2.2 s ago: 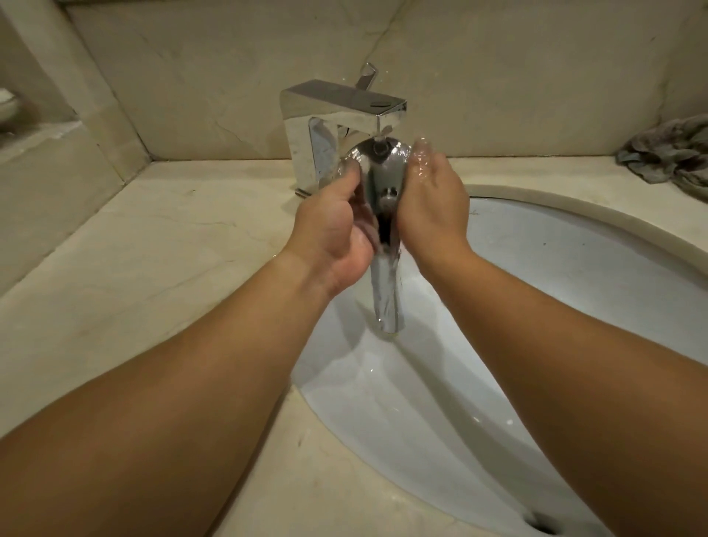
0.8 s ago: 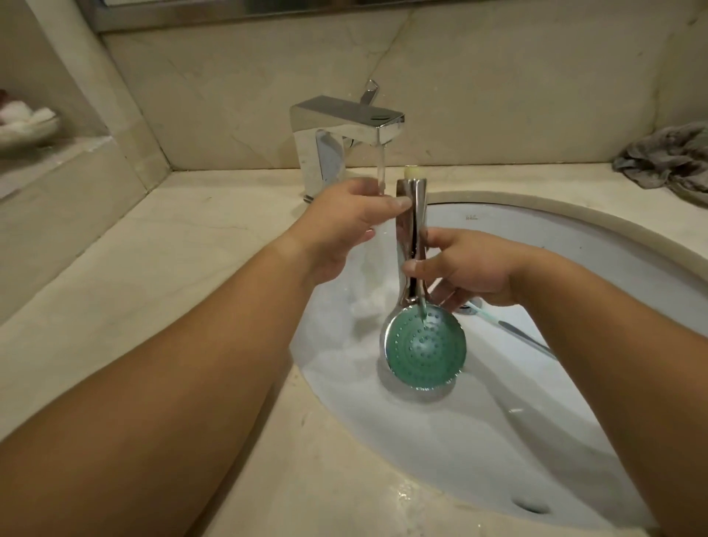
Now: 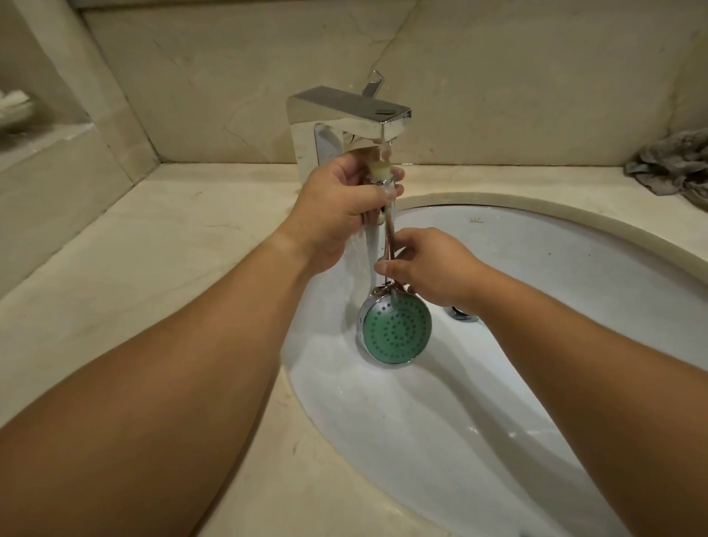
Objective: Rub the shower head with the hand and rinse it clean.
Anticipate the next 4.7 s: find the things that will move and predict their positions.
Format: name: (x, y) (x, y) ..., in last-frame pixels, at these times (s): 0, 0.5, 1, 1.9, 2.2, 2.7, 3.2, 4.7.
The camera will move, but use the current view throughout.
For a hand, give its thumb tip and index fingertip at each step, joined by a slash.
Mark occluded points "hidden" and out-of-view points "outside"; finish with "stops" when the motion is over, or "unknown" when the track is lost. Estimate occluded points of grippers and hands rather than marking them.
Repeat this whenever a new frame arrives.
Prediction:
chrome shower head with green face: (386, 277) (387, 267) (384, 262) (383, 259) (382, 259) (387, 260) (385, 270) (386, 274)
left hand: (389, 198)/(392, 163) (393, 187)/(396, 152) (389, 186)/(397, 154) (390, 182)/(395, 151) (389, 184)/(394, 152) (384, 175)/(390, 150) (388, 185)/(396, 157) (387, 188)/(396, 155)
right hand: (373, 262)/(377, 258) (378, 248)/(379, 235) (380, 248)/(374, 220) (397, 210)/(379, 199) (396, 211)/(381, 198) (390, 212)/(380, 191) (382, 221)/(379, 203) (386, 226)/(381, 206)

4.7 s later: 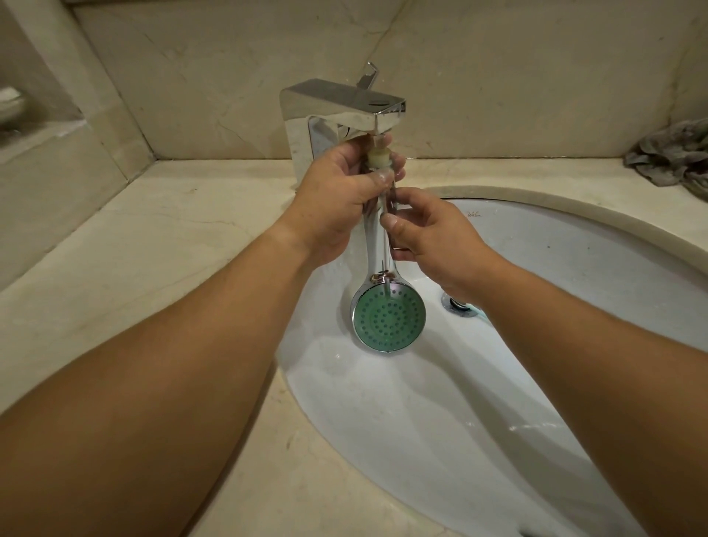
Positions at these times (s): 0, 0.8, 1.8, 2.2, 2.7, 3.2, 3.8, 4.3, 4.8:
chrome shower head with green face: (383, 269) (382, 267) (409, 257) (420, 228) (398, 233) (427, 270) (401, 266) (398, 246) (394, 263)
left hand: (383, 181)/(391, 147) (387, 180)/(391, 147) (363, 201)/(368, 183) (370, 189)/(372, 180) (393, 211)/(390, 217) (446, 238)/(443, 250) (373, 232)/(370, 250) (405, 224)/(373, 190) (401, 241)/(381, 202)
right hand: (382, 220)/(378, 200) (382, 218)/(376, 197) (447, 314)/(430, 288) (445, 282)/(441, 247) (405, 265)/(409, 231) (437, 242)/(412, 225) (403, 220)/(395, 207) (407, 199)/(408, 183) (421, 182)/(414, 184)

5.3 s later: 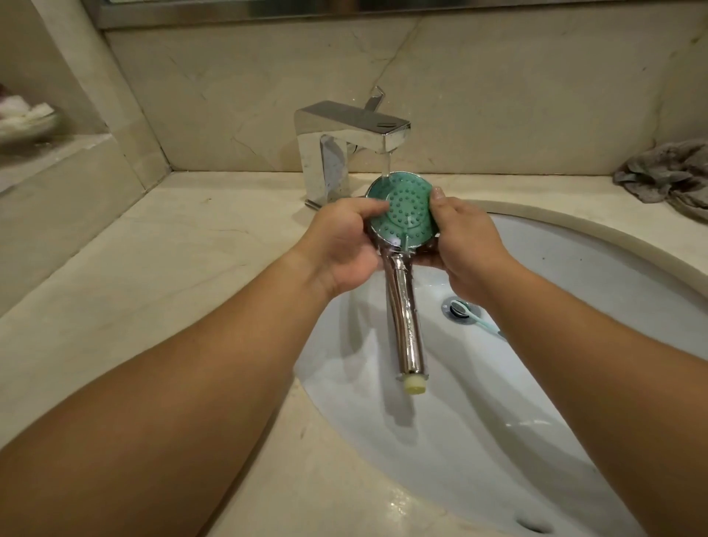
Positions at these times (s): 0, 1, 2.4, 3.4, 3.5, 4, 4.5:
chrome shower head with green face: (398, 262) (389, 261) (390, 261) (383, 265) (385, 265) (380, 260) (384, 257)
left hand: (385, 210)/(412, 206) (352, 185)/(386, 189) (353, 187)/(389, 191) (352, 188)/(383, 194) (353, 189)/(383, 193) (341, 181)/(374, 189) (345, 179)/(381, 184)
right hand: (436, 191)/(411, 208) (392, 184)/(399, 189) (385, 200)/(396, 191) (380, 235)/(390, 200) (402, 190)/(389, 198) (382, 232)/(386, 187) (377, 233)/(393, 176)

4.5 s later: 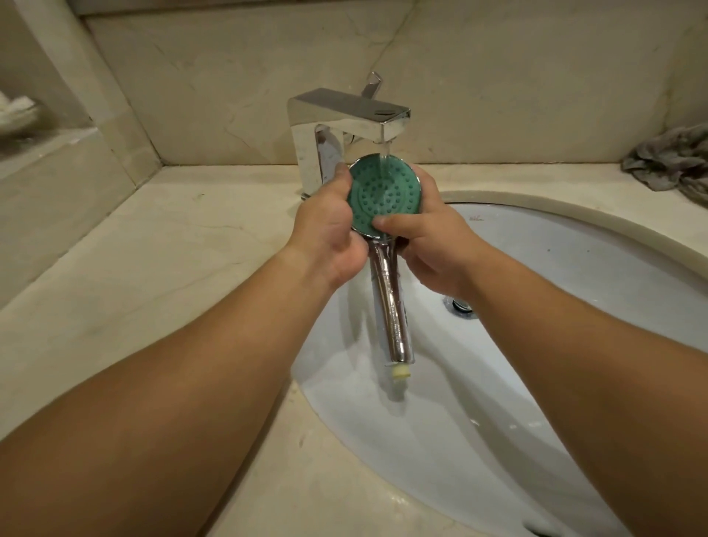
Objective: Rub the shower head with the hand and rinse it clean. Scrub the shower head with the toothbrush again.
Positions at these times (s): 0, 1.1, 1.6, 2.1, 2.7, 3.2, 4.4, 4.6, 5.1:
chrome shower head with green face: (384, 252) (389, 296) (373, 285) (372, 273) (368, 273) stops
light blue toothbrush: (502, 327) (502, 327) (498, 291) (446, 213) (409, 218) (409, 207) (434, 208) (428, 210) (421, 203)
left hand: (342, 171)/(380, 176) (406, 236)/(406, 236) (378, 224)/(390, 237) (368, 202)/(393, 231) (358, 199)/(393, 228) (358, 196)/(387, 226) (342, 197)/(381, 218) (342, 196)/(379, 218) (350, 194)/(383, 219)
right hand: (377, 228)/(392, 168) (482, 314)/(497, 319) (473, 276)/(475, 284) (448, 213)/(451, 236) (420, 229)/(418, 246) (418, 220)/(414, 239) (438, 226)/(439, 246) (435, 226)/(436, 246) (428, 219)/(428, 237)

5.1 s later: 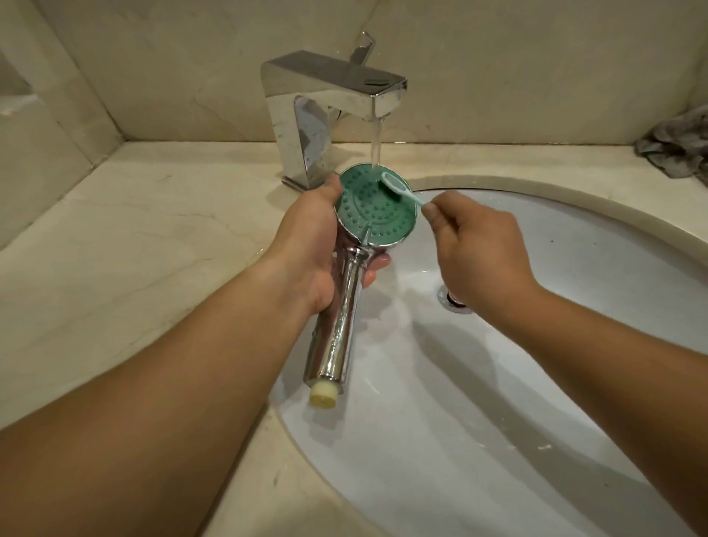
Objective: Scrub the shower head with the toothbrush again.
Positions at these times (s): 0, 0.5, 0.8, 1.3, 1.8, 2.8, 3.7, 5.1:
chrome shower head with green face: (353, 266) (354, 267) (354, 266) (352, 264) (353, 260) (354, 265) (352, 261) (362, 250)
light blue toothbrush: (420, 203) (419, 199) (400, 226) (404, 230) (409, 220) (413, 201) (413, 219) (418, 192)
left hand: (336, 178)/(374, 207) (345, 180)/(376, 211) (346, 177)/(375, 208) (335, 179)/(373, 201) (333, 179)/(375, 201) (343, 176)/(374, 202) (333, 178)/(374, 204) (342, 171)/(393, 189)
right hand: (424, 209)/(424, 229) (425, 203)/(428, 225) (410, 219)/(412, 236) (414, 222)/(415, 239) (419, 218)/(420, 236) (418, 205)/(423, 228) (421, 218)/(428, 238) (418, 194)/(421, 204)

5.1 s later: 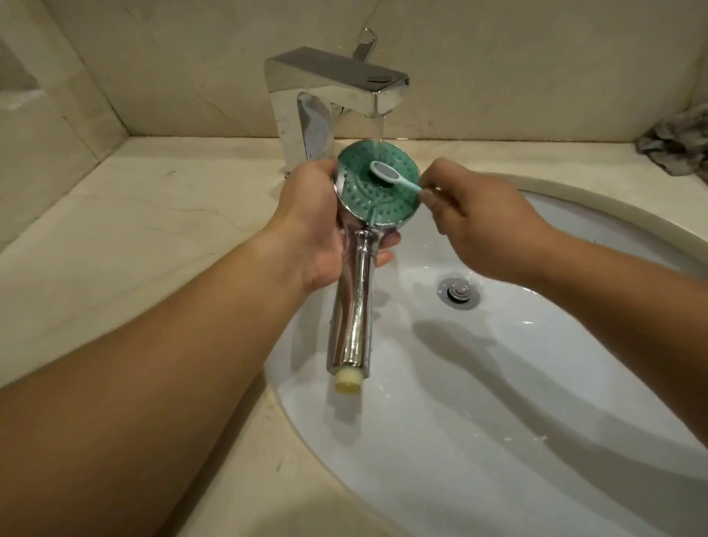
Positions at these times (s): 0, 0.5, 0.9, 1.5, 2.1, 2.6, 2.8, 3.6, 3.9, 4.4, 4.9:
light blue toothbrush: (418, 189) (401, 173) (375, 180) (383, 183) (394, 182) (361, 190) (392, 156) (372, 194) (359, 191) (380, 192) (399, 159)
left hand: (343, 168)/(393, 186) (355, 144)/(397, 185) (346, 144)/(394, 182) stops
right hand: (419, 191)/(422, 201) (401, 160)/(461, 208) (379, 171)/(423, 217) (383, 171)/(429, 216) (388, 173)/(439, 218) (363, 182)/(417, 226) (386, 148)/(447, 199) (374, 186)/(427, 226) (364, 181)/(419, 222) (382, 177)/(433, 219) (394, 150)/(451, 199)

